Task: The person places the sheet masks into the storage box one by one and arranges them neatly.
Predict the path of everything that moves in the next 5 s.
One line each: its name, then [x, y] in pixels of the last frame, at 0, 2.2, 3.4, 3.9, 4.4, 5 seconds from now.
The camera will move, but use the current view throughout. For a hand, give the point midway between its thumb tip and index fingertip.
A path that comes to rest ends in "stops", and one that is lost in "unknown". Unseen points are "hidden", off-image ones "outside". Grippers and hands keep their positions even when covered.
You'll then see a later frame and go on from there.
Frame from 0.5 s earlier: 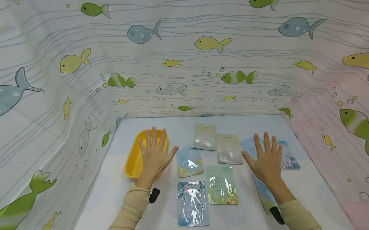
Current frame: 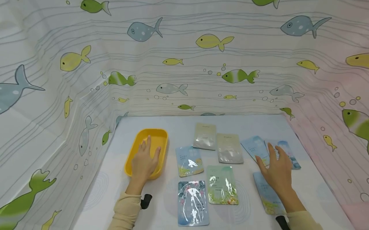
light blue sheet mask with yellow flowers: [269, 193] [272, 187] [198, 151] [179, 147] [165, 149] [158, 152]
left hand: [151, 143] [123, 161] stops
right hand: [261, 152] [286, 199] [208, 156] [188, 152] [171, 154] [161, 155]

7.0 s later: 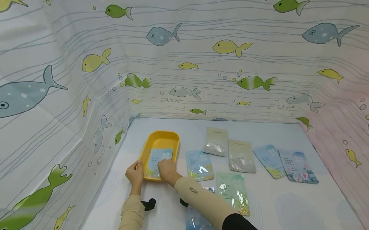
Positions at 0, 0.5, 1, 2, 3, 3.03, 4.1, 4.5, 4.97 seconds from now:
right hand: [159, 172] [160, 171] [156, 168] [176, 170] [199, 173] [200, 173] [222, 180] [227, 182] [234, 185]

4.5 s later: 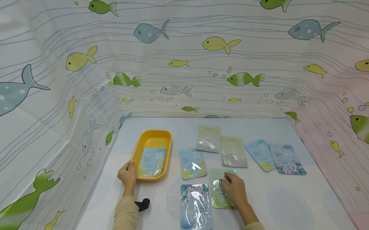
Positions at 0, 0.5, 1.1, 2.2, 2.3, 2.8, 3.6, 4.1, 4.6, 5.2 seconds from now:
green sheet mask: [223, 189] [223, 189] [223, 189] [223, 189] [223, 189] [225, 189] [225, 189] [225, 187] [224, 181] [216, 172]
right hand: [219, 178] [227, 181] [236, 186] [235, 192] [235, 192] [235, 193] [236, 195] [237, 193] [235, 187] [226, 176]

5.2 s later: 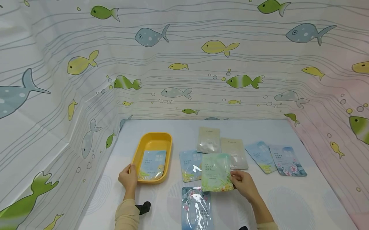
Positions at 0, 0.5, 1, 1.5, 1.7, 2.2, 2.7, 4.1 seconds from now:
green sheet mask: [217, 172] [208, 166] [202, 164] [197, 162] [195, 161] [190, 161] [186, 161] [172, 160]
right hand: [227, 178] [218, 171] [212, 167] [206, 164] [205, 164] [200, 162] [196, 163] [182, 162]

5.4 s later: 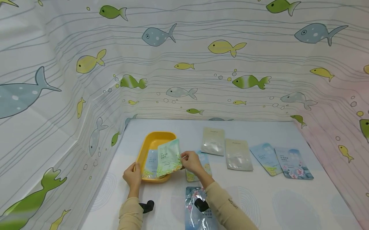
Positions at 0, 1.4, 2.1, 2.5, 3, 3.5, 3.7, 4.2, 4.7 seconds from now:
green sheet mask: [169, 158] [165, 161] [161, 162] [159, 162] [157, 163] stops
right hand: [177, 160] [170, 162] [166, 164] [164, 165] [163, 168] [162, 167] stops

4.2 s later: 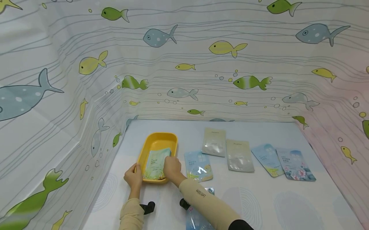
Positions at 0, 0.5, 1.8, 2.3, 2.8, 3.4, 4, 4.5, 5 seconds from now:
blue sheet mask with pink flowers: [199, 214] [199, 214] [199, 214] [199, 214] [199, 214] [201, 210] [201, 210] [202, 205] [200, 190]
right hand: [163, 166] [163, 166] [197, 178] [210, 193] [211, 195] [211, 200] [211, 200] [212, 194] [210, 181]

